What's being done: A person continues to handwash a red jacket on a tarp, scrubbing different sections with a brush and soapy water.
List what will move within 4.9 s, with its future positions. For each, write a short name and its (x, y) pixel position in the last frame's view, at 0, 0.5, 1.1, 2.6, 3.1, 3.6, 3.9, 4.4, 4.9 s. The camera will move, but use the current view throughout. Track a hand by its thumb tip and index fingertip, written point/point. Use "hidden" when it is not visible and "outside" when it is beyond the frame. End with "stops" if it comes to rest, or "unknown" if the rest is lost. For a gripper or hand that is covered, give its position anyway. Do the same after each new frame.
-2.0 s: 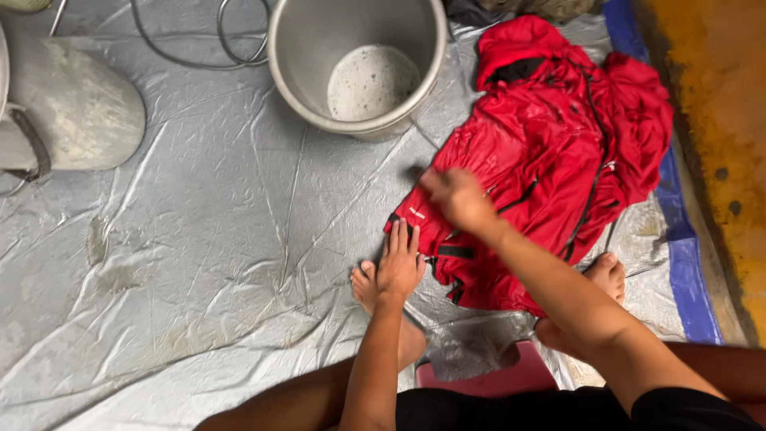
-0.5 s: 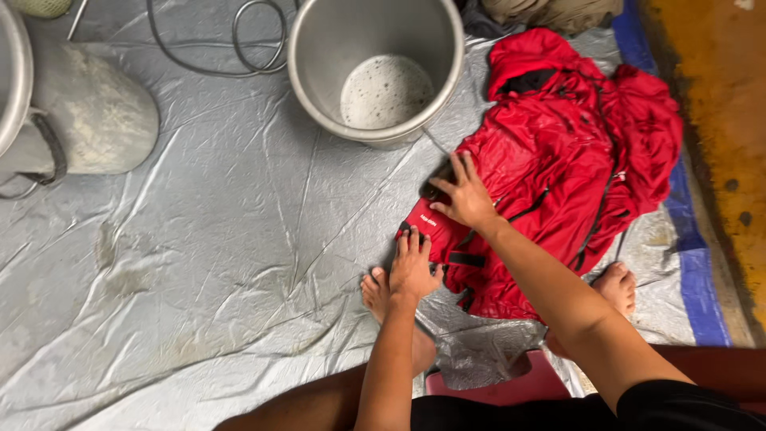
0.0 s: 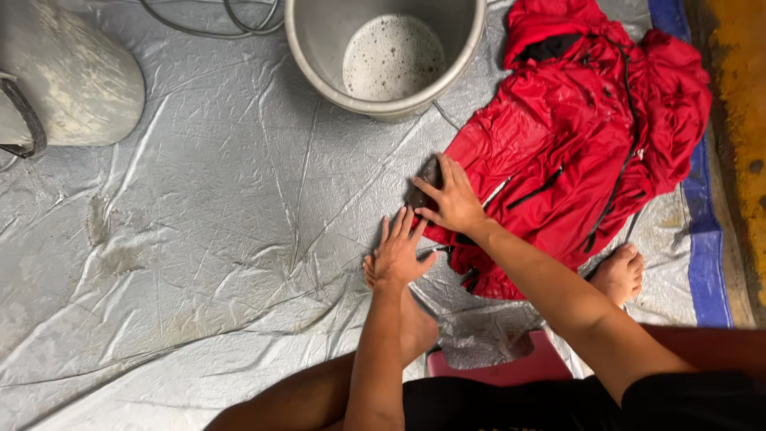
dark scrub brush: (426, 183) (424, 182) (455, 146) (444, 156) (424, 182) (432, 182) (438, 171) (431, 182) (421, 184)
right hand: (412, 217)/(408, 182) (411, 220)/(408, 186) (437, 175)/(444, 140) (426, 189)/(435, 158) (415, 221)/(412, 190) (421, 220)/(418, 187) (420, 208)/(424, 172) (421, 222)/(420, 187) (410, 220)/(410, 189)

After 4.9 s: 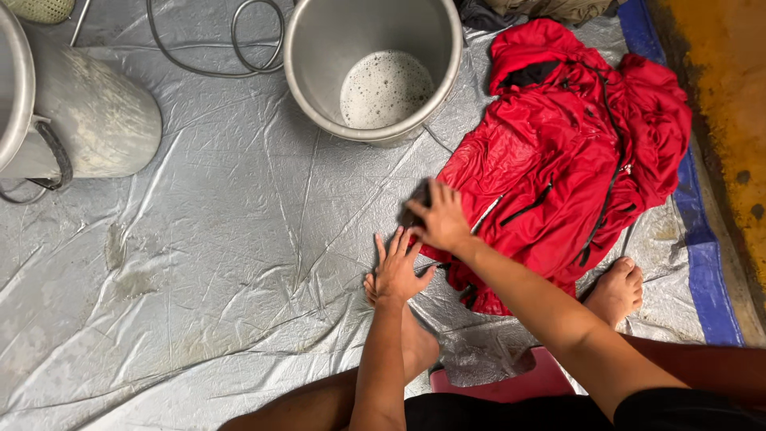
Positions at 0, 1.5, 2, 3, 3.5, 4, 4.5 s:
red jacket: (570, 165) (572, 161) (575, 168) (570, 176) (575, 192) (574, 195) (574, 179)
dark scrub brush: (416, 206) (432, 248) (419, 274) (464, 225) (484, 249) (533, 230) (519, 189)
left hand: (439, 275)/(426, 242) (447, 199)/(441, 188) (458, 206)/(439, 203) (443, 226)/(441, 198) (429, 239)/(411, 228) (423, 236)/(415, 231) (408, 226)/(405, 228)
right hand: (407, 241)/(406, 211) (434, 265)/(434, 243) (423, 291)/(414, 271) (469, 244)/(469, 220) (476, 266)/(479, 238) (518, 244)/(534, 227) (505, 201)/(520, 187)

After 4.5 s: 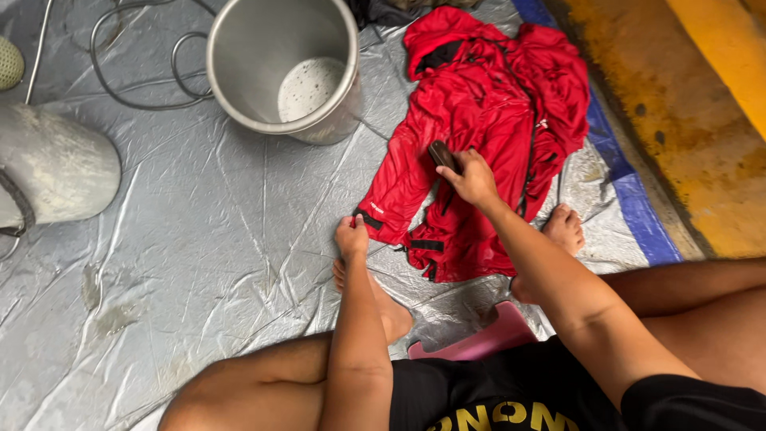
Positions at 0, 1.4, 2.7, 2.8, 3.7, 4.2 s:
dark scrub brush: (445, 159) (401, 149) (370, 199) (376, 180) (362, 193) (365, 195)
left hand: (360, 215)/(359, 218) (364, 226)/(357, 227) (381, 234)/(373, 222) (381, 234)/(374, 222) (400, 245)/(383, 236) (398, 247)/(378, 229)
right hand: (434, 171)/(447, 158) (406, 165)/(391, 150) (374, 204)/(360, 209) (378, 190)/(363, 194) (358, 206)/(351, 204) (361, 213)/(350, 210)

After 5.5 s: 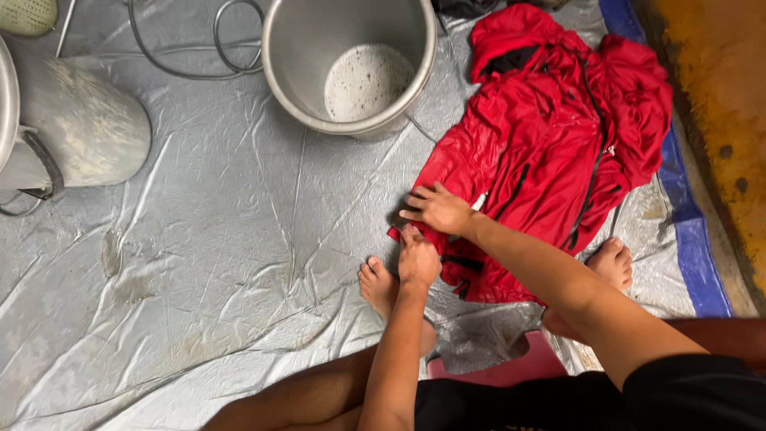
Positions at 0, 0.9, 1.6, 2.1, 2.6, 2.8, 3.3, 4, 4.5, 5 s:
dark scrub brush: (413, 207) (433, 171) (415, 191) (408, 199) (405, 199) (444, 142) (432, 156) (411, 194) (426, 169) (487, 138)
right hand: (410, 219)/(392, 222) (415, 200)/(416, 170) (402, 222)/(398, 198) (395, 229)/(390, 206) (396, 234)/(389, 211) (422, 172)/(426, 145) (414, 182)/(416, 156) (402, 228)/(398, 208) (409, 200)/(412, 179) (485, 158)/(489, 128)

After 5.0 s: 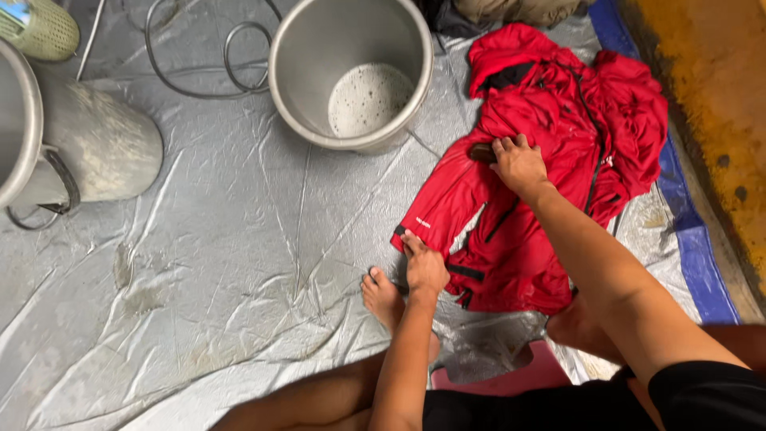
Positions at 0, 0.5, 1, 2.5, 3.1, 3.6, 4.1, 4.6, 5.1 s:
red jacket: (548, 162) (552, 177) (551, 178) (536, 158) (532, 155) (529, 149) (528, 161) (531, 166) (522, 171)
dark scrub brush: (488, 152) (534, 178) (534, 197) (541, 243) (552, 258) (551, 254) (540, 264) (537, 264) (532, 217)
left hand: (439, 268)/(419, 245) (467, 233)/(448, 214) (513, 235)/(500, 201) (506, 209)/(505, 203) (482, 274)/(469, 245) (477, 247)/(469, 244) (450, 306)/(441, 300) (503, 272)/(488, 238) (497, 214)/(513, 161)
right hand: (486, 171)/(490, 143) (524, 192)/(537, 180) (524, 212)/(534, 206) (513, 241)/(524, 230) (531, 281)/(553, 256) (535, 275)/(551, 255) (533, 290)/(541, 278) (542, 285)/(535, 255) (541, 240)/(536, 209)

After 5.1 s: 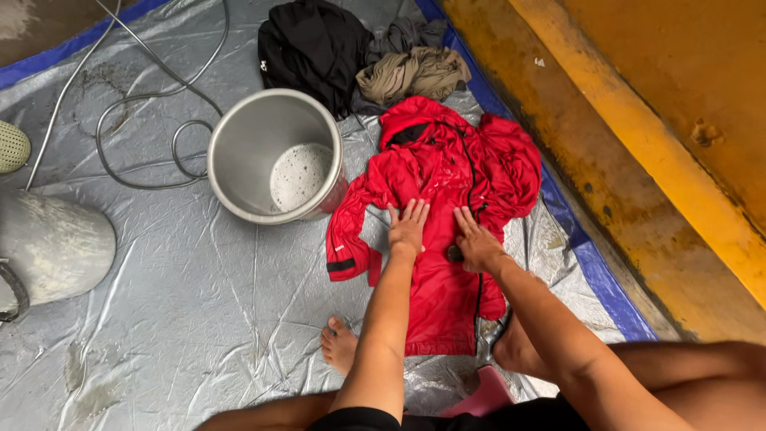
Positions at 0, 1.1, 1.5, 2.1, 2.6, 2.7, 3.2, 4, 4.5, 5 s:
dark scrub brush: (456, 253) (365, 215) (325, 219) (335, 212) (342, 208) (341, 211) (398, 175) (459, 190) (393, 246) (425, 201)
gray bucket of soapy water: (278, 157) (278, 157) (292, 169) (329, 223) (324, 198) (322, 198) (276, 168) stops
left hand: (427, 255)/(432, 208) (340, 209)/(340, 204) (302, 223)/(306, 222) (344, 277)/(299, 302) (372, 254)/(346, 250) (372, 253)/(347, 250) (328, 223)/(303, 214) (451, 296)/(440, 262) (452, 301)/(440, 267) (454, 303)/(441, 268)
right hand: (466, 271)/(459, 245) (367, 236)/(357, 207) (324, 245)/(325, 209) (324, 220)/(346, 218) (333, 203)/(345, 198) (335, 217)/(339, 209) (411, 202)/(390, 165) (469, 208)/(448, 187) (399, 252)/(385, 252) (430, 216)/(414, 197)

